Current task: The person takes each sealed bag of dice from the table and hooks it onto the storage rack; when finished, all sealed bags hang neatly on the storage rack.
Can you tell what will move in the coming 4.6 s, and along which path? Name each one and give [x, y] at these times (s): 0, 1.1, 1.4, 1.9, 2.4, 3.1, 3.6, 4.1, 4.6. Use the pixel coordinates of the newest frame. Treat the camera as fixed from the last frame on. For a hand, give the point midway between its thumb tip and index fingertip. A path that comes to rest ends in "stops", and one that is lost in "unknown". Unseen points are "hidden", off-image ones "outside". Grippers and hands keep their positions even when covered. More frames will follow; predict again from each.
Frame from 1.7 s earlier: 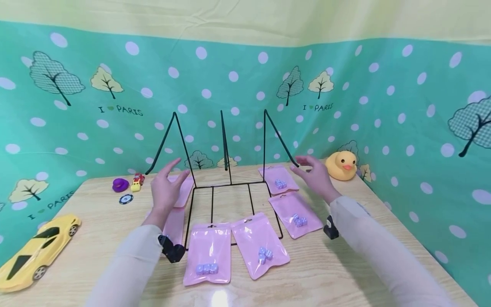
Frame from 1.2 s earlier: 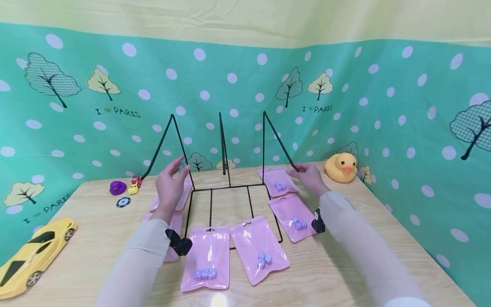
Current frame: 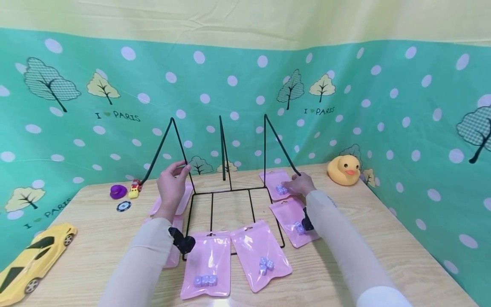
pink sealed bag of dice: [278, 185] [280, 183] [281, 183] [281, 181] [285, 177] [287, 177] [289, 188] [297, 199] [303, 213]
right hand: [286, 182] [287, 179] [287, 177] [285, 175] [288, 170] [295, 170] [296, 180] [307, 195] [317, 208]

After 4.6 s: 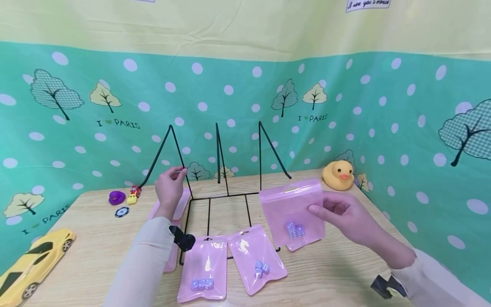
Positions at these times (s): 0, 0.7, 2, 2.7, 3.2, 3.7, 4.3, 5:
pink sealed bag of dice: [293, 213] [291, 205] [269, 164] [265, 153] [264, 151] stops
right hand: [308, 209] [303, 198] [280, 156] [275, 146] [273, 143] [273, 142] [283, 146] [300, 186]

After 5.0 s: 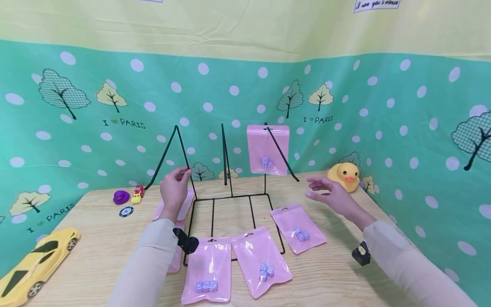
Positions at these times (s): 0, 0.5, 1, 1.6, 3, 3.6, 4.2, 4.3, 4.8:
pink sealed bag of dice: [298, 229] [298, 229] [298, 229] [299, 228] [299, 223] [302, 208] [299, 212] [299, 212] [297, 218]
right hand: [306, 187] [303, 203] [294, 209] [292, 215] [299, 203] [307, 190] [306, 193] [306, 194] [310, 198]

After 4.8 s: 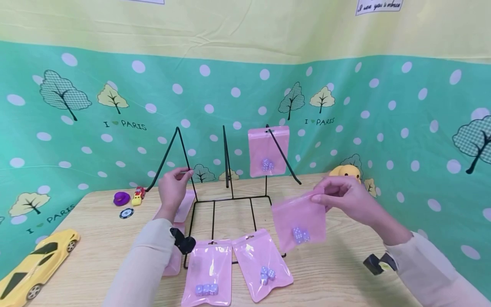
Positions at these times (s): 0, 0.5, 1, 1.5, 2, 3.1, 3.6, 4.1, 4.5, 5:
pink sealed bag of dice: [300, 221] [300, 220] [298, 211] [290, 198] [283, 183] [273, 160] [270, 155] stops
right hand: [312, 200] [315, 193] [310, 184] [304, 175] [296, 164] [283, 143] [279, 139] [280, 138] [285, 138] [288, 164]

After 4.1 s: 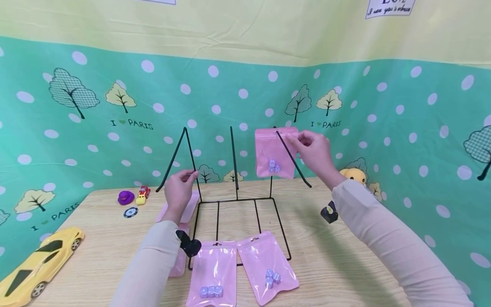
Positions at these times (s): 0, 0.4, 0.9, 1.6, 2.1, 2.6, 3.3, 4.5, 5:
pink sealed bag of dice: [268, 267] [268, 267] [268, 267] [268, 267] [268, 267] [268, 266] [267, 265] [266, 248] [257, 249]
right hand: [287, 140] [293, 140] [295, 166] [276, 219] [265, 239] [263, 245] [269, 242] [278, 228] [271, 222]

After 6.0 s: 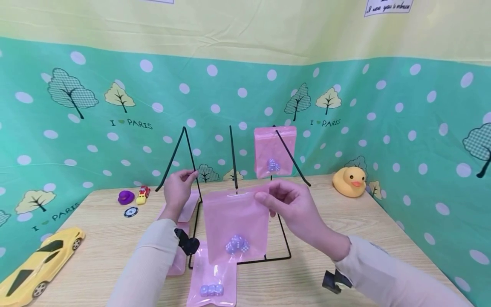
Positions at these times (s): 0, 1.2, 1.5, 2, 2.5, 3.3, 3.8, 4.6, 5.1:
pink sealed bag of dice: [236, 224] [235, 190] [232, 181] [231, 169] [232, 161] [232, 154] stops
right hand: [255, 198] [249, 172] [247, 164] [245, 154] [244, 146] [243, 139] [242, 137] [245, 141] [247, 160]

